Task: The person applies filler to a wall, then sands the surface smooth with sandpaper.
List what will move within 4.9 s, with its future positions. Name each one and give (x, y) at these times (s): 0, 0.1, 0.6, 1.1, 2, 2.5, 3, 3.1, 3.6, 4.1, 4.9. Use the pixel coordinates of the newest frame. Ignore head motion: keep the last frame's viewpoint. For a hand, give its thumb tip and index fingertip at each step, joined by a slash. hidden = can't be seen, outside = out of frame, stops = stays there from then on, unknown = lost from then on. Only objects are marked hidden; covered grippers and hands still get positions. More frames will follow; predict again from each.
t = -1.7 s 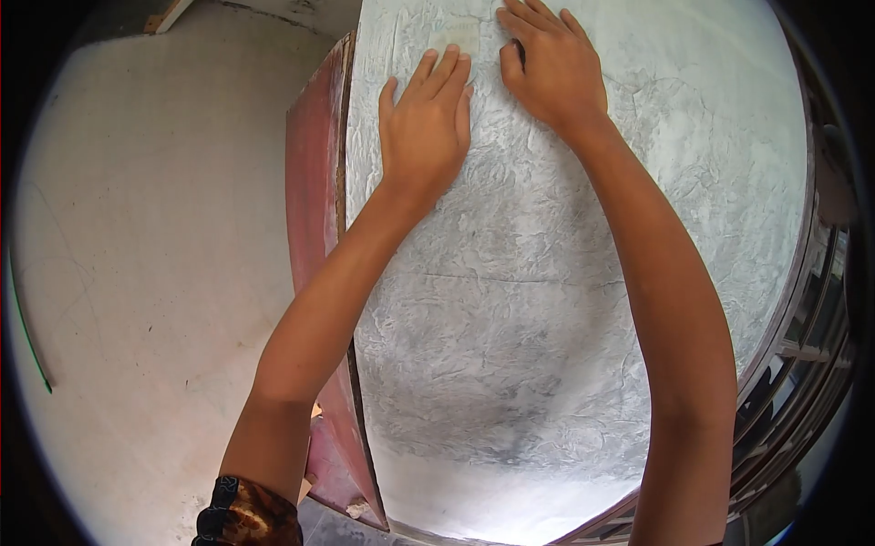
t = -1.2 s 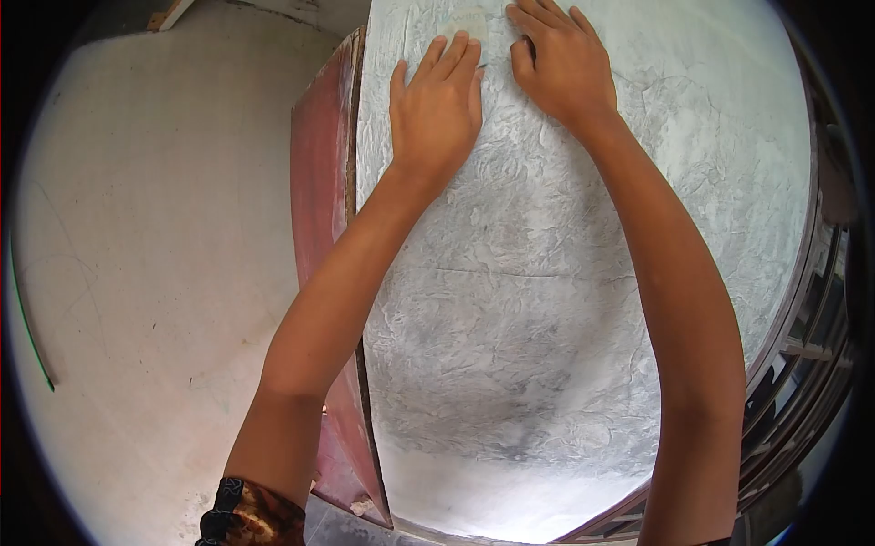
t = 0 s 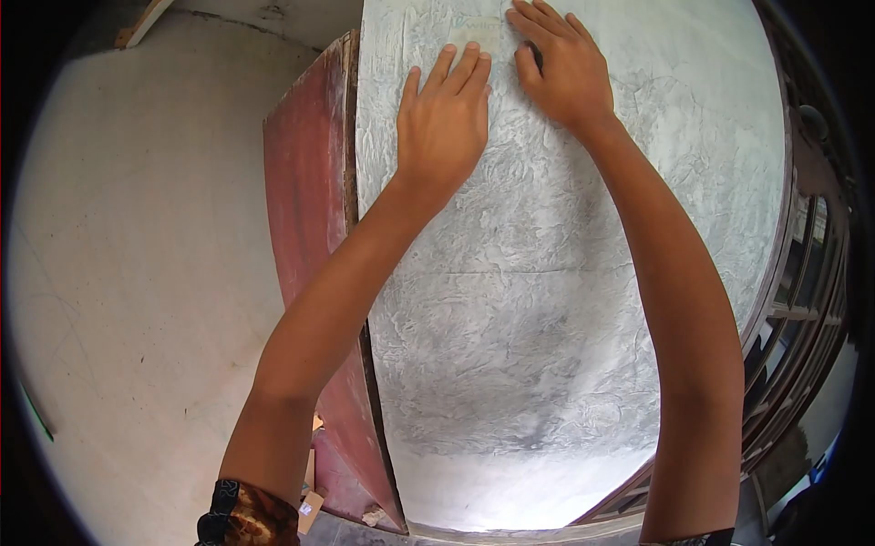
pale green sandpaper piece: (474, 41) (471, 12) (470, 12) (470, 12) (484, 47) (481, 36) stops
left hand: (487, 86)/(486, 59) (482, 44)/(482, 20) (477, 4)/outside (481, 45)/(481, 21) (498, 90)/(499, 66) (490, 74)/(493, 51) (484, 17)/outside (480, 24)/(471, 9) (488, 68)/(490, 43) (483, 77)/(481, 53) (488, 82)/(490, 56)

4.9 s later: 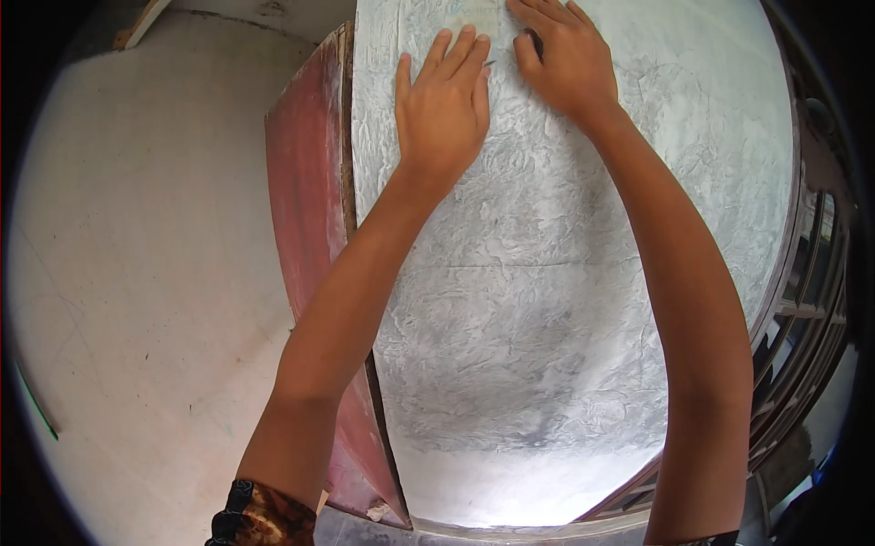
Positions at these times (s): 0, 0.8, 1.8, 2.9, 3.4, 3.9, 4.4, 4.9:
pale green sandpaper piece: (473, 26) (474, 25) hidden outside (480, 10) (476, 21) (475, 33) (481, 5)
left hand: (486, 70)/(487, 43) (491, 65)/(489, 36) (478, 0)/outside (485, 17)/outside (469, 6)/outside (491, 65)/(491, 38) (484, 79)/(486, 49) (477, 15)/outside

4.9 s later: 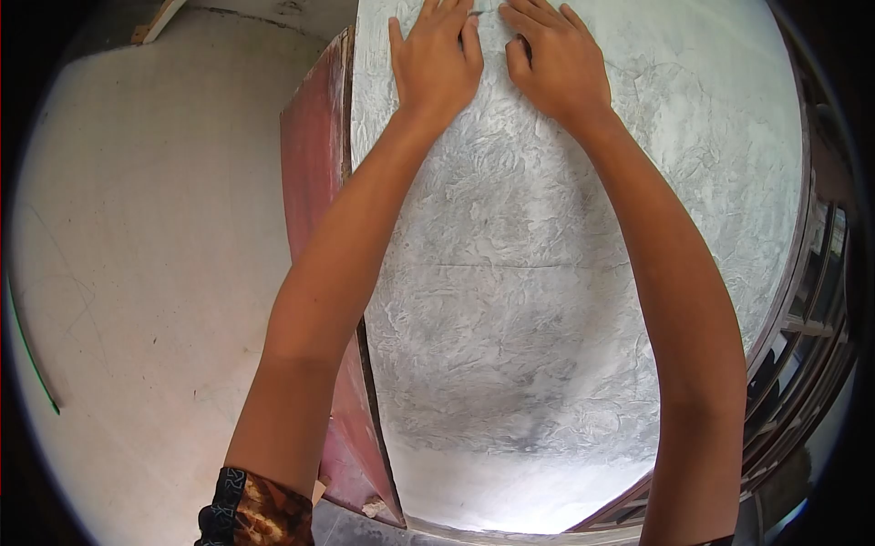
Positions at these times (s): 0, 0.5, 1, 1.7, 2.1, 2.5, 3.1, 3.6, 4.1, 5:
pale green sandpaper piece: (474, 8) (466, 3) outside (473, 5) (475, 6) (477, 6) (466, 32) (473, 20) hidden hidden
left hand: (469, 19)/outside (462, 10)/outside (475, 29)/(472, 5) (462, 11)/outside (473, 5)/outside (480, 36)/(478, 12) (479, 64)/(479, 37) (484, 60)/(482, 33) outside (472, 13)/(470, 6)

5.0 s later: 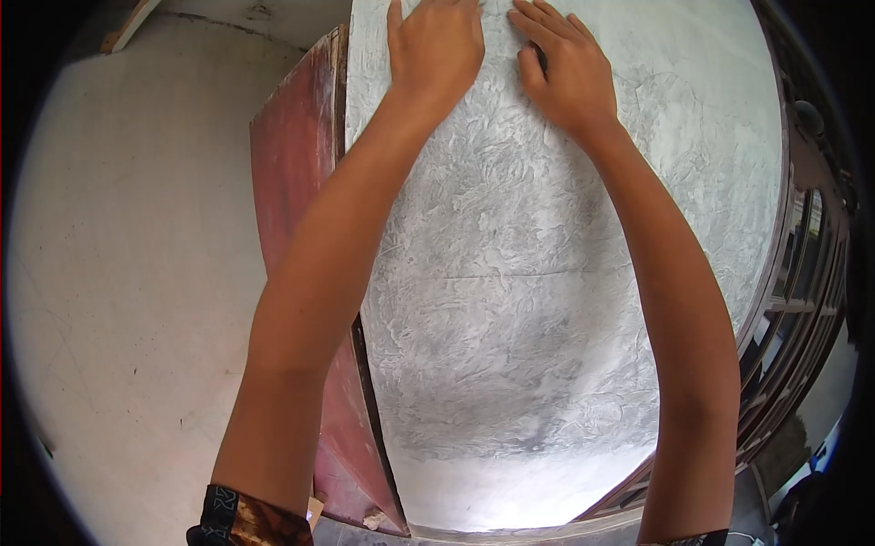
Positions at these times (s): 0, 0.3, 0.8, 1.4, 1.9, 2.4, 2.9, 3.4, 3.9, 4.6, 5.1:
pale green sandpaper piece: hidden hidden hidden (478, 15) (477, 20) (475, 25) (474, 29) (483, 16) (485, 12) (489, 46) (466, 12)
left hand: (476, 16)/(473, 8) outside (479, 21)/(478, 6) (490, 43)/(488, 25) outside (481, 11)/outside (486, 59)/(488, 36) (493, 49)/(489, 26) (492, 29)/(477, 11) (506, 70)/(483, 50) (472, 31)/(458, 25)

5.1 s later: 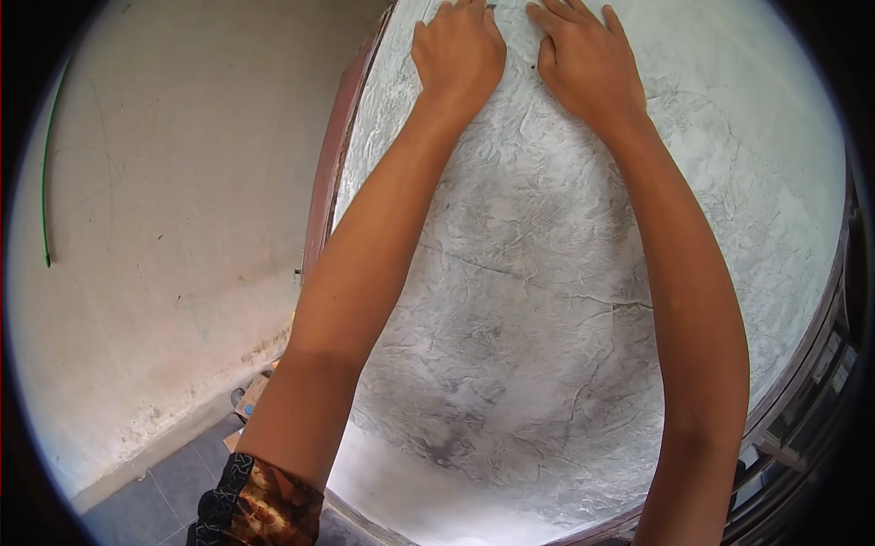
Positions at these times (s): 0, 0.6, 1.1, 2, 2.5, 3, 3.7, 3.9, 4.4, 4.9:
pale green sandpaper piece: (488, 5) (496, 40) (501, 10) (507, 2) outside (490, 22) (505, 1) (498, 8) (505, 5) (511, 2)
left hand: (489, 22)/(483, 18) (506, 68)/(504, 48) (501, 37)/(506, 20) outside (504, 14)/(508, 4) (491, 49)/(503, 30) (494, 12)/outside (492, 40)/(500, 19) outside (499, 15)/(503, 4)

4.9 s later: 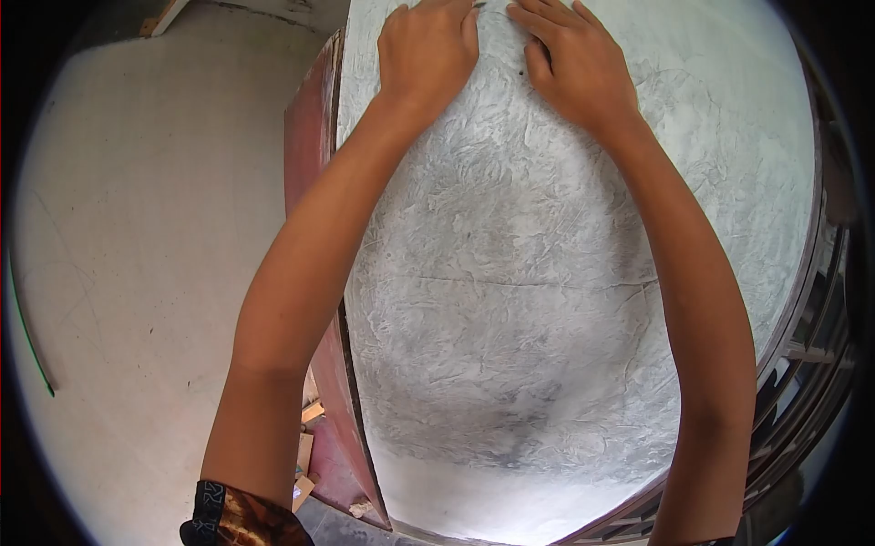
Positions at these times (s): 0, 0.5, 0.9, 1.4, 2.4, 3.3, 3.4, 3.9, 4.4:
pale green sandpaper piece: (477, 4) (466, 29) (464, 28) (462, 13) hidden (458, 23) (455, 17) (458, 8) outside
left hand: (469, 20)/(467, 8) (475, 63)/(476, 42) (470, 60)/(472, 35) (466, 42)/(468, 21) (458, 2)/outside (464, 59)/(470, 35) (461, 53)/(464, 29) (455, 10)/(456, 3) (464, 20)/(466, 12)

